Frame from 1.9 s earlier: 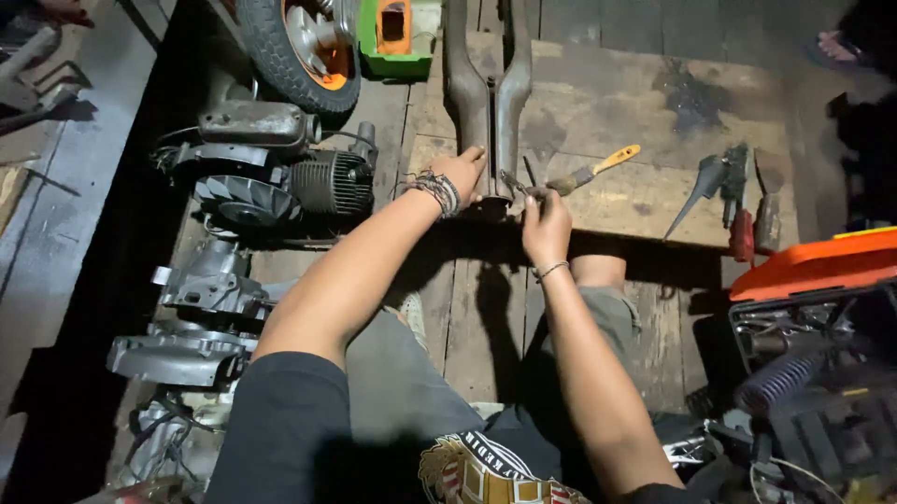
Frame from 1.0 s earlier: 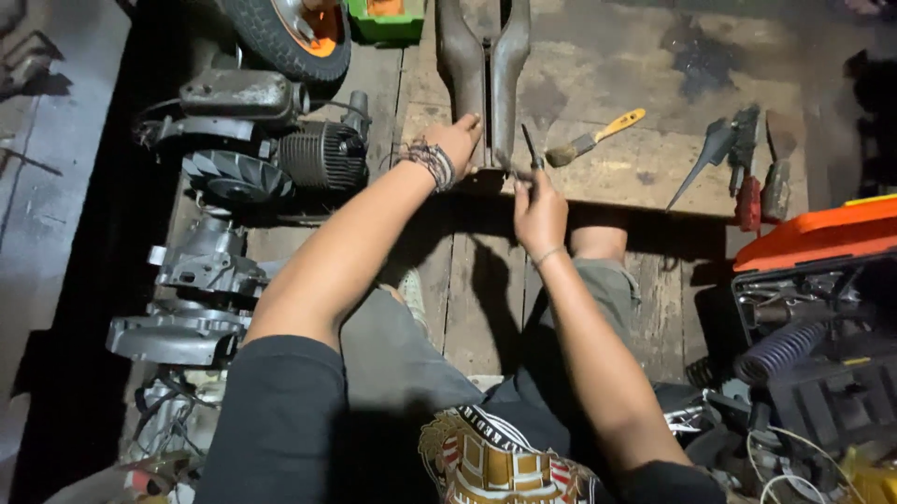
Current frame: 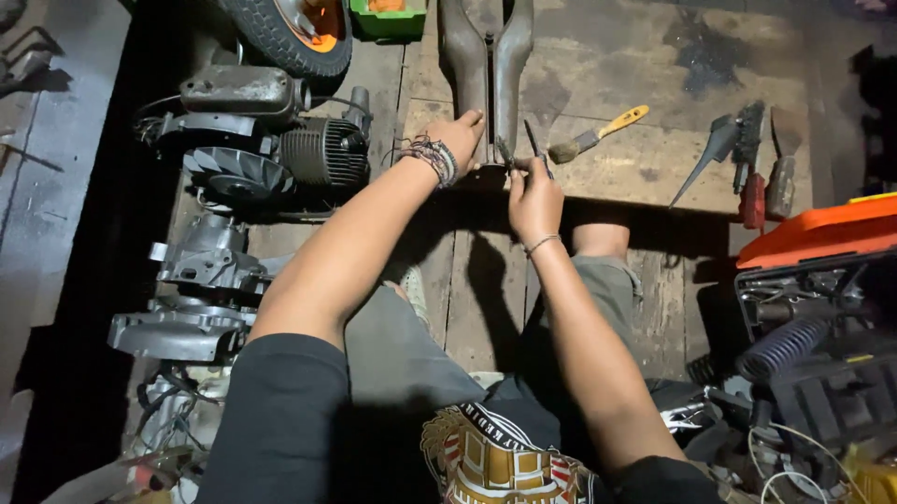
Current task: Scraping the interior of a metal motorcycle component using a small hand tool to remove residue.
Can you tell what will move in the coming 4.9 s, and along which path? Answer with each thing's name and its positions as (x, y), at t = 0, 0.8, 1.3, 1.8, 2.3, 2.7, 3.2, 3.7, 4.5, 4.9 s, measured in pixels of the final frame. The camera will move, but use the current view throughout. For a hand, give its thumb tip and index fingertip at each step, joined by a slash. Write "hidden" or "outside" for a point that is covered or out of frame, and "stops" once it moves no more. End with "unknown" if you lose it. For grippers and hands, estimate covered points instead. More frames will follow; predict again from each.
small metal scraping tool: (510, 160) (511, 164) (509, 178) (510, 176) (510, 174) (510, 177) (510, 182) (510, 169) stops
right hand: (516, 174)/(517, 167) (511, 177)/(518, 175) (511, 199)/(522, 196) (511, 189)/(515, 183) (510, 185)/(519, 184) (512, 189)/(520, 188) (513, 198)/(518, 186) (508, 181)/(515, 178) (516, 183)/(517, 178) (512, 176)/(516, 172)

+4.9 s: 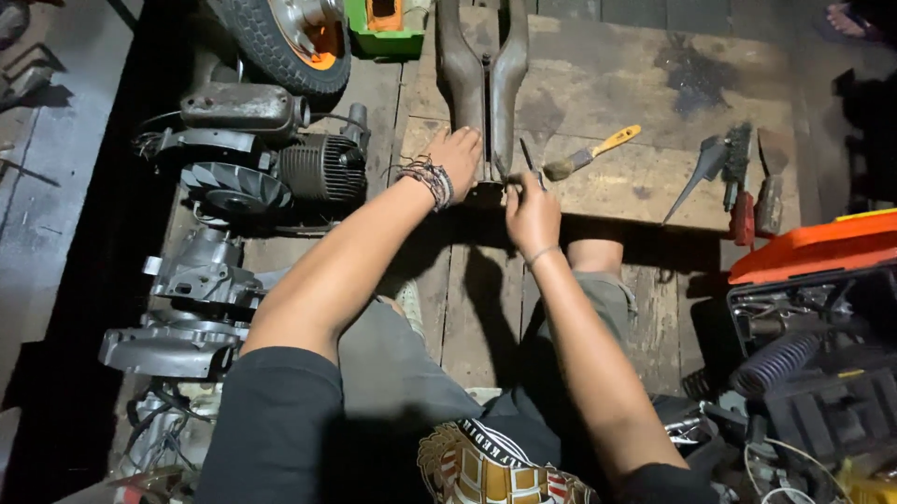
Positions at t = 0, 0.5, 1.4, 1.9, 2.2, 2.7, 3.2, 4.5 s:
small metal scraping tool: (509, 178) (505, 157) (506, 150) (505, 161) (505, 164) (507, 165) (509, 180) (612, 177)
right hand: (509, 190)/(513, 186) (510, 170)/(512, 164) (513, 164)/(516, 158) (510, 171)/(512, 166) (513, 174)/(516, 170) (512, 177)/(514, 169) (513, 196)/(518, 190) (599, 195)/(616, 181)

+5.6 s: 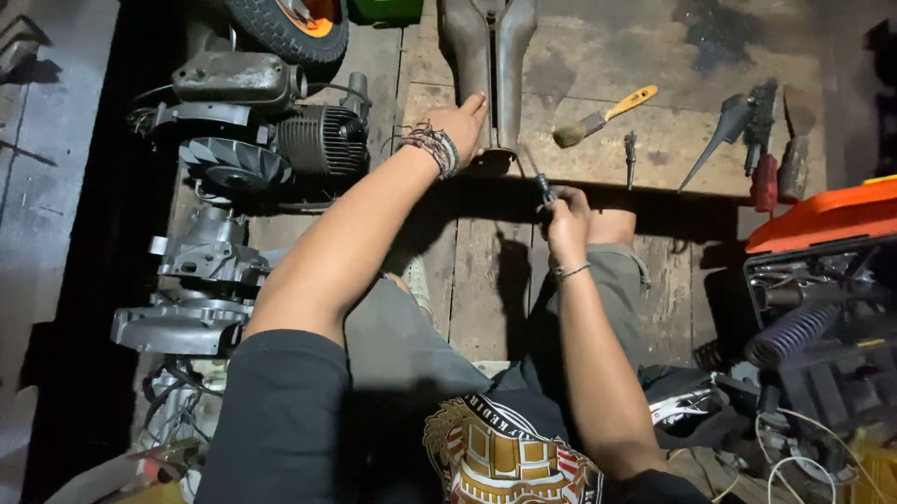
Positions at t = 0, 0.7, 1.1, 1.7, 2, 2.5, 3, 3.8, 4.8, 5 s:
black-handled screwdriver: (541, 182) (531, 198) (518, 167) (512, 138) (509, 99) (529, 125) (510, 153) (510, 100) (553, 186) (543, 258)
left hand: (475, 149)/(481, 108) (472, 148)/(480, 108) (470, 148)/(478, 110) (471, 150)/(478, 109) (472, 150)/(478, 108) (475, 151)/(479, 111) (471, 147)/(476, 107) (470, 148)/(475, 107) (470, 151)/(462, 96) (463, 150)/(449, 94)
right hand: (550, 204)/(550, 194) (531, 213)/(532, 187) (522, 198)/(524, 173) (515, 155)/(521, 138) (504, 121)/(517, 100) (510, 157)/(527, 131) (506, 156)/(518, 141) (498, 123)/(517, 93) (510, 185)/(515, 164) (529, 213)/(534, 190)

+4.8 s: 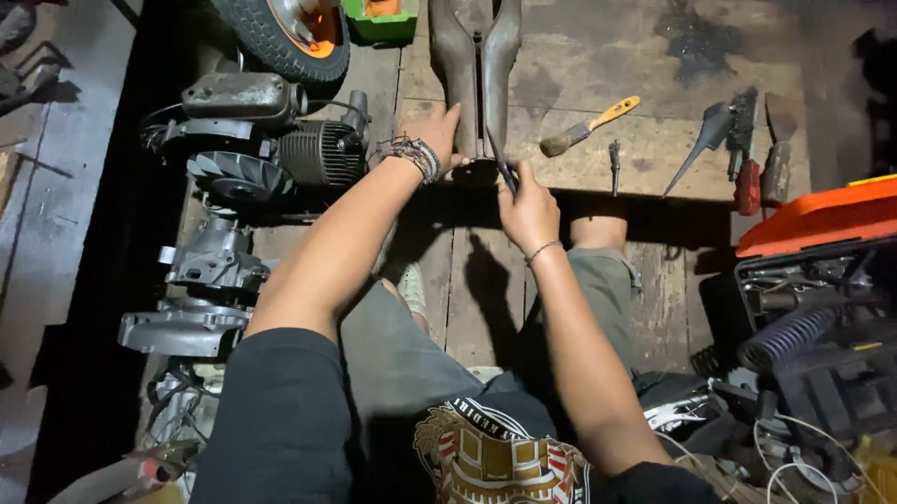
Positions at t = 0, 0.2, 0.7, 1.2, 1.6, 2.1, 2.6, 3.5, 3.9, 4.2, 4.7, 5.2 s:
black-handled screwdriver: (503, 167) (519, 205) (459, 200) (450, 154) (470, 182) (467, 178) (466, 168) (471, 158) (470, 166) (471, 187) (471, 178) (471, 169)
left hand: (464, 159)/(455, 107) (457, 157)/(443, 106) (473, 201)/(462, 206) (464, 156)/(451, 155) (469, 191)/(470, 197) (468, 186)/(461, 193) (466, 170)/(462, 176) (475, 165)/(471, 170) (476, 172)/(470, 178) (475, 193)/(469, 199) (473, 189)/(465, 191) (476, 182)/(467, 185)
right hand: (500, 188)/(505, 169) (519, 216)/(523, 194) (455, 235)/(467, 210) (487, 171)/(495, 141) (486, 182)/(492, 144) (489, 184)/(492, 145) (490, 184)/(490, 143) (491, 185)/(492, 147) (489, 187)/(492, 147) (491, 182)/(492, 145) stops

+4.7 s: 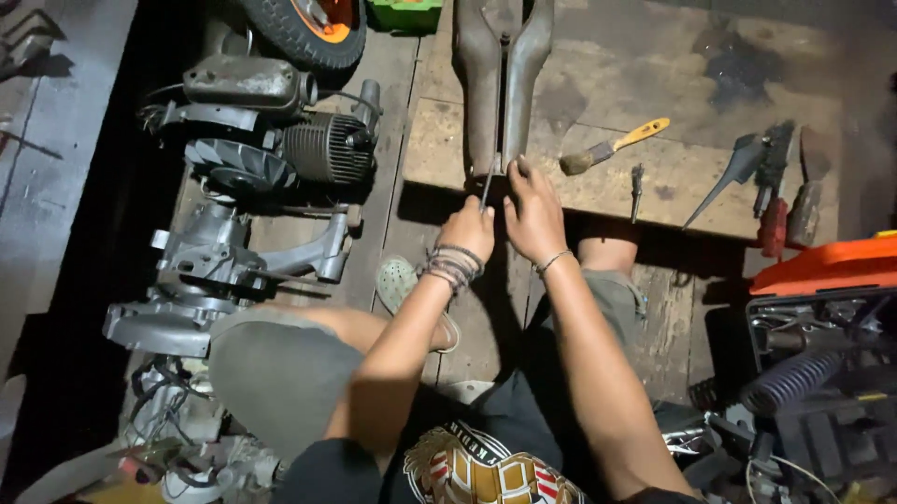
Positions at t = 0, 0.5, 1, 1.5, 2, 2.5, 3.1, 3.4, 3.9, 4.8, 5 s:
black-handled screwdriver: (485, 195) (486, 186) (485, 188) (485, 185) (487, 174) (487, 177) (487, 176) (486, 166) (486, 170) (488, 173) (488, 187)
left hand: (487, 208)/(477, 207) (490, 202)/(479, 201) (490, 203)/(478, 203) (489, 201)/(477, 201) (489, 191)/(479, 194) (490, 189)/(481, 196) (490, 197)/(480, 199) (492, 184)/(480, 187) (489, 186)/(473, 182) (486, 185)/(480, 194) (490, 202)/(481, 207)
right hand: (508, 201)/(510, 166) (508, 199)/(510, 163) (507, 202)/(510, 164) (507, 202)/(511, 162) (508, 203)/(511, 164) (507, 204)/(511, 164) (507, 203)/(511, 164) (504, 209)/(511, 165) (507, 211)/(510, 163) (503, 226)/(512, 165) (504, 223)/(511, 166)

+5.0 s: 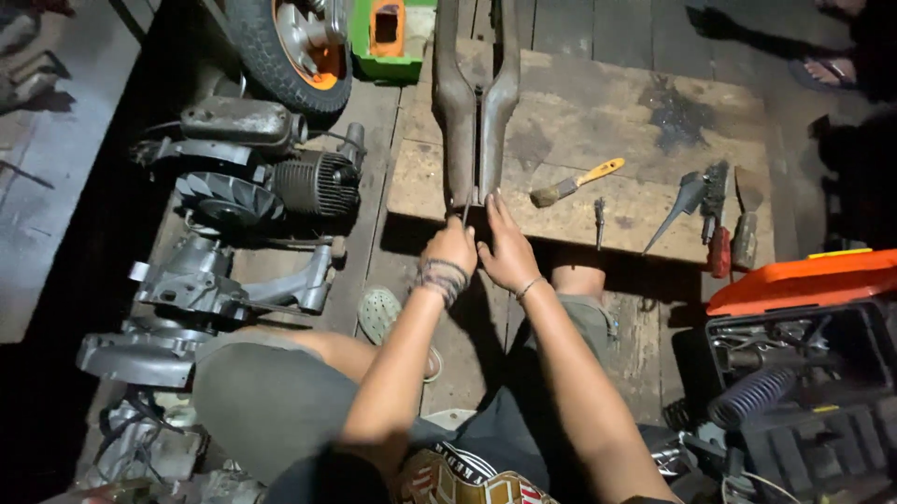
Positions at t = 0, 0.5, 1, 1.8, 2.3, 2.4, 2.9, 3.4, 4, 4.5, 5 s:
left hand: (468, 229)/(459, 234) (469, 233)/(457, 235) (469, 237)/(456, 237) (466, 215)/(459, 220) (472, 209)/(465, 216) (472, 218)/(466, 225) (469, 226)/(459, 229) (471, 224)/(463, 227) (468, 244)/(457, 249) (461, 235)/(458, 237) (460, 226)/(460, 227)

